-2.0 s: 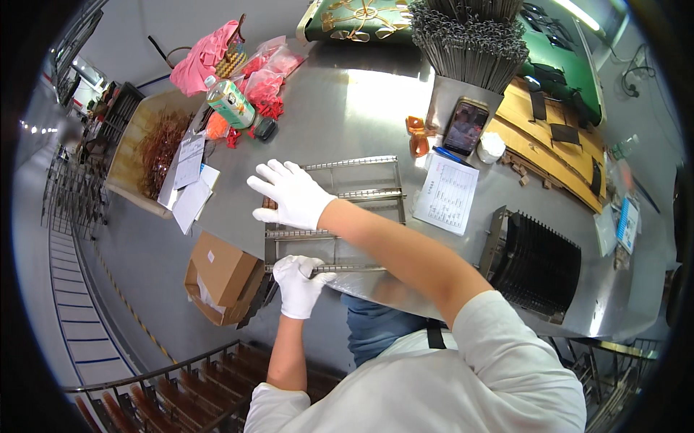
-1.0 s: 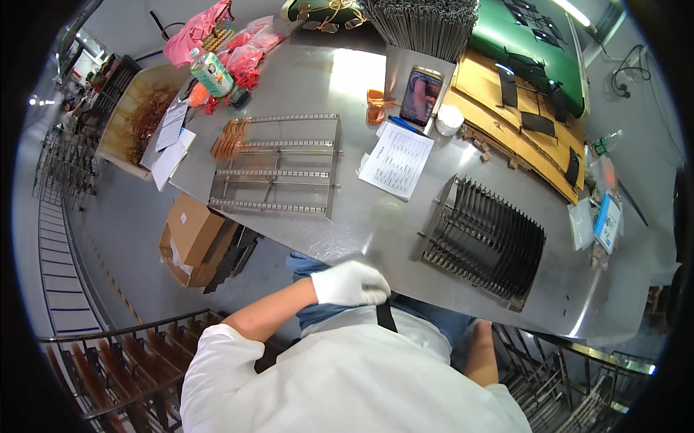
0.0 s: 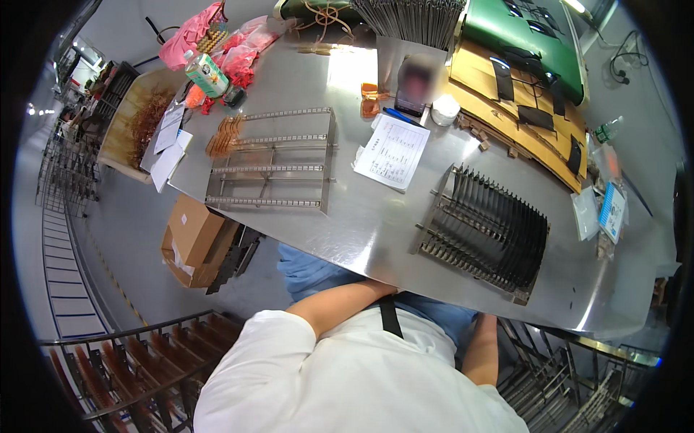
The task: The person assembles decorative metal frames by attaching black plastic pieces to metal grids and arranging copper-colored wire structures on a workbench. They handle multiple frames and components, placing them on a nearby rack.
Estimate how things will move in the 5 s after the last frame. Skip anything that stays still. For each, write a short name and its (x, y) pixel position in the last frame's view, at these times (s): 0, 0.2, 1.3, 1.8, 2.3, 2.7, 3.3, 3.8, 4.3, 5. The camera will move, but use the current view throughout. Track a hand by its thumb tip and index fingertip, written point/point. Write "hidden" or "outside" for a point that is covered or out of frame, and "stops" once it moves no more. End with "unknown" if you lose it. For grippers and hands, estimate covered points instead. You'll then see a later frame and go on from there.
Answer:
amber lens cluster on a spoked sprue: (324, 18) (324, 18) (324, 18) (324, 18) (324, 18) (324, 18) (324, 18) (324, 18) (324, 18) (316, 55)
right hand: (478, 283)/(480, 279) (478, 280)/(479, 276) (479, 285)/(480, 282) (480, 290)/(481, 287) (479, 288)/(481, 285) (479, 289)/(482, 287) (483, 305)/(487, 301) (407, 321)/(402, 280) (305, 285)/(311, 270) (353, 263)/(351, 250)

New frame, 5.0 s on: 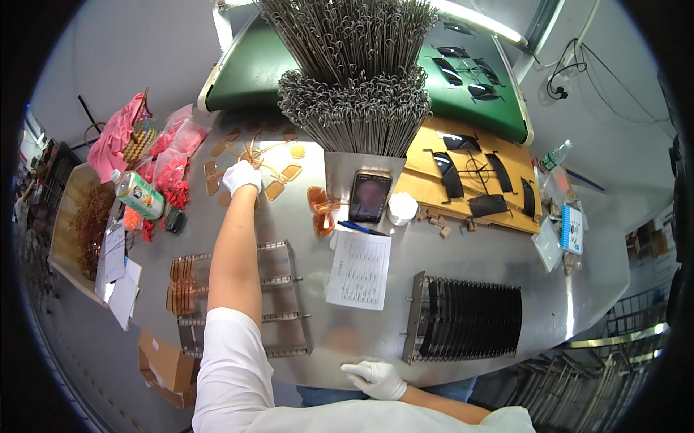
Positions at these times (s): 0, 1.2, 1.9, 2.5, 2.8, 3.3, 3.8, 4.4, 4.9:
amber lens cluster on a spoked sprue: (252, 158) (198, 289) (213, 290) (225, 303) (218, 305) stops
left hand: (251, 167)/(245, 168) (208, 305)/(200, 303) (219, 309)/(212, 305) (260, 324)/(252, 318) (367, 358)/(362, 352) (370, 361)/(373, 355) (370, 361)/(372, 356) unknown

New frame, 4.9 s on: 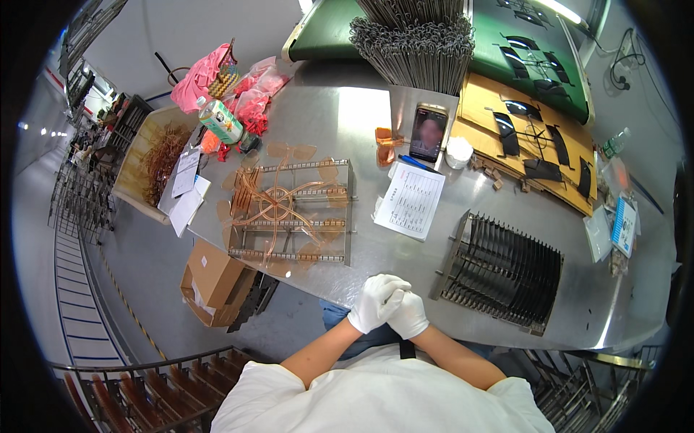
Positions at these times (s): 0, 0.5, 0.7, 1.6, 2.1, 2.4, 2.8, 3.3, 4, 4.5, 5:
black spoked lens sprue: (534, 137) (534, 137) (534, 137) (567, 200) (590, 272) (580, 243) (559, 207) (523, 193) (580, 221) (571, 214) (593, 246)
metal rack filled with black lenses: (500, 271) (500, 271) (500, 271) (500, 268) (507, 284) stops
curved black lens: hidden hidden hidden hidden hidden hidden (574, 272) (539, 273) hidden hidden hidden
right hand: (382, 300)/(385, 299) (398, 329)/(394, 325) (522, 190)/(516, 183) (595, 292)/(610, 245) (555, 354)/(579, 330) (583, 321)/(605, 288) (569, 308)/(576, 273) (536, 287)/(526, 281) (543, 284)/(535, 285) (553, 283)/(564, 266) (561, 284)/(608, 247)

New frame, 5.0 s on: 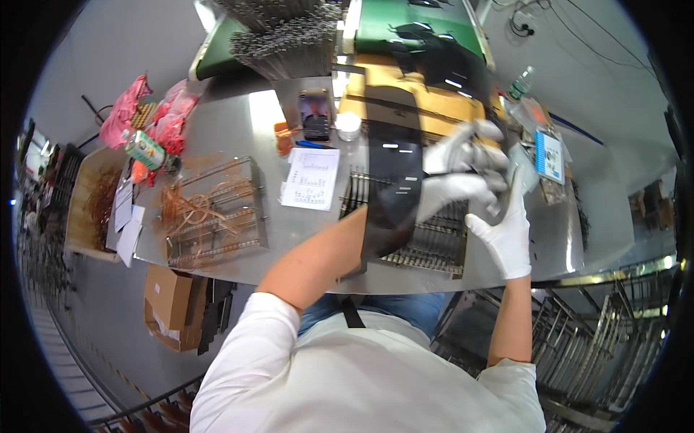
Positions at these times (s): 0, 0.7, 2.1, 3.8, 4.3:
black spoked lens sprue: (477, 162) (438, 157) (421, 188) hidden hidden
curved black lens: (510, 173) (478, 218) hidden hidden hidden
curved black lens: hidden hidden (375, 85) (511, 212) (474, 227)
left hand: (486, 193)/(493, 134) (438, 123)/(466, 134) (426, 126)/(454, 205) (169, 229)/(190, 220) (126, 107)/(129, 89)
right hand: (471, 214)/(514, 168) (482, 225)/(467, 229) (490, 221)/(476, 247) (505, 221)/(490, 225) (472, 228)/(461, 234)

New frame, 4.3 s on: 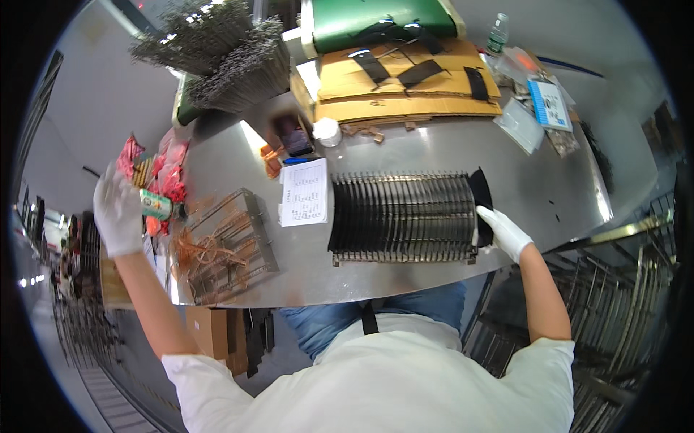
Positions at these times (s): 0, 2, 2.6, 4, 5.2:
metal rack filled with black lenses: (403, 216) (462, 202) (427, 222) (431, 224) (440, 215)
thin metal rod: hidden (341, 192) (359, 200) (372, 196) (443, 226)
left hand: (114, 183)/(112, 166) (330, 182)/(335, 185) (334, 188)/(337, 190) (367, 190)/(371, 192) (399, 218)/(390, 215)
right hand: (478, 207)/(471, 214) (519, 259)/(529, 231) (426, 214)/(415, 178) (428, 211)/(414, 178) (508, 239)/(504, 206)

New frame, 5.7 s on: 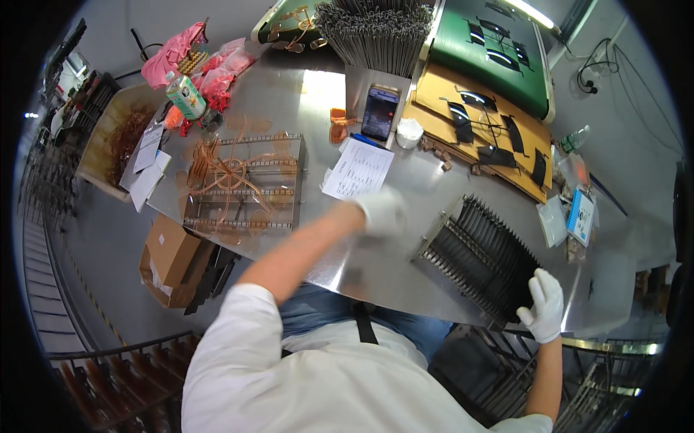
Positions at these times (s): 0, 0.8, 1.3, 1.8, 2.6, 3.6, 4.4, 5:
metal rack filled with black lenses: (480, 260) (474, 257) (468, 264) (465, 265) (460, 267) (465, 267) stops
thin metal rod: hidden hidden (272, 1) (398, 178) (408, 185) (475, 228) (477, 227) hidden
left hand: (396, 226)/(398, 220) outside outside (395, 165)/(395, 167) (422, 189)/(420, 191) (443, 203)/(435, 208) (440, 209)/(442, 205) (450, 221)/(436, 226)
right hand: (518, 308)/(532, 278) (468, 231)/(467, 198) (455, 250)/(454, 213) unknown

